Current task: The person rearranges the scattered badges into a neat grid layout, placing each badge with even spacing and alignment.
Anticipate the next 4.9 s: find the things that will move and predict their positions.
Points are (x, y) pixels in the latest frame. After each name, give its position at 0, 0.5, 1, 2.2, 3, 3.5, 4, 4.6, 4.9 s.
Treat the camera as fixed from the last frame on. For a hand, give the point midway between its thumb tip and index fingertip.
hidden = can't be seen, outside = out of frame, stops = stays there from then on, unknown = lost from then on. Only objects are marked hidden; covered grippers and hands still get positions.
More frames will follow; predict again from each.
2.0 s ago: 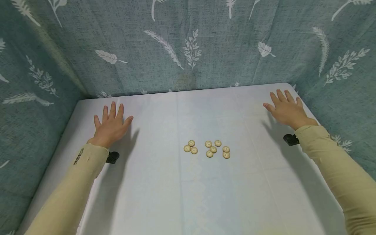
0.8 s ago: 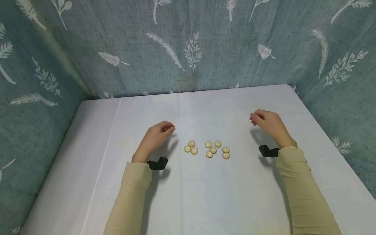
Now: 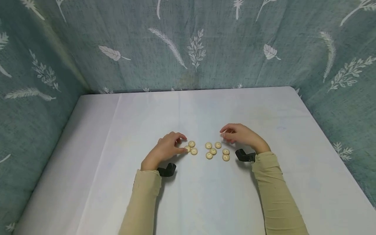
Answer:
round gold badge: (187, 149) (189, 147) (191, 143) (192, 139) stops
round gold badge: (192, 144) (192, 144) (192, 144) (198, 141) (198, 141) (200, 139) (200, 139) (200, 136) (200, 133)
left hand: (182, 146) (184, 147) (185, 143) (187, 140) stops
right hand: (216, 134) (213, 142) (212, 142) (196, 140) (194, 141) (194, 139) (195, 137) (195, 135) (195, 132)

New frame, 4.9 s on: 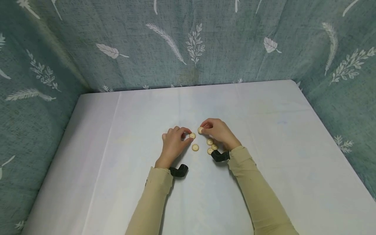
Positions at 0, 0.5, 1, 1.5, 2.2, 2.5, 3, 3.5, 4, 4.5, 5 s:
round gold badge: (200, 130) (199, 125) (195, 123) (193, 122) stops
right hand: (196, 129) (194, 124) (190, 121) (188, 121) (188, 121) (189, 116) (194, 115) (198, 126) (196, 135) (193, 140) (192, 145)

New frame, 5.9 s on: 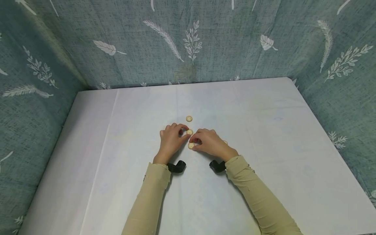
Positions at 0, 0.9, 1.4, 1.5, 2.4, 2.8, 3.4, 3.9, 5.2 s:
right hand: (187, 146) (189, 142) (198, 132) (199, 131) (209, 132) (210, 133) stops

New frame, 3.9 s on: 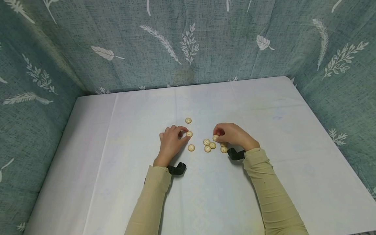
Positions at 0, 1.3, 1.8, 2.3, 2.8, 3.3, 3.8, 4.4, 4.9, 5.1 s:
round gold badge: (216, 138) (215, 137) (214, 133) (212, 130) (211, 126) (208, 124) (206, 120) (202, 119) stops
right hand: (210, 138) (210, 135) (209, 132) (208, 129) (206, 125) (204, 123) (201, 120) (197, 118) stops

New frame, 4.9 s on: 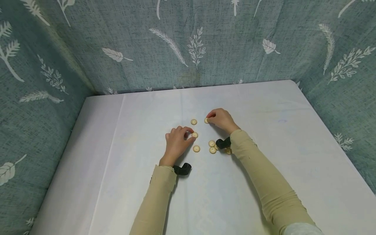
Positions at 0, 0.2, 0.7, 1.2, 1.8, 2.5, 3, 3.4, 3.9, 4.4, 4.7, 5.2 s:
right hand: (201, 120) (202, 120) (202, 119) (205, 118) (208, 123) (210, 132) (209, 134) (209, 137) (212, 143) (212, 144) (209, 143) (208, 144)

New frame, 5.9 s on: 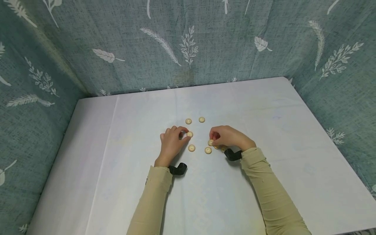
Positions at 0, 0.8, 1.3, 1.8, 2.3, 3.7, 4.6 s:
round gold badge: (211, 142) (211, 138) (210, 133) (208, 131) (207, 131) (205, 130) (203, 131)
right hand: (207, 142) (207, 136) (205, 131) (204, 128) (204, 129) (201, 128) (201, 130)

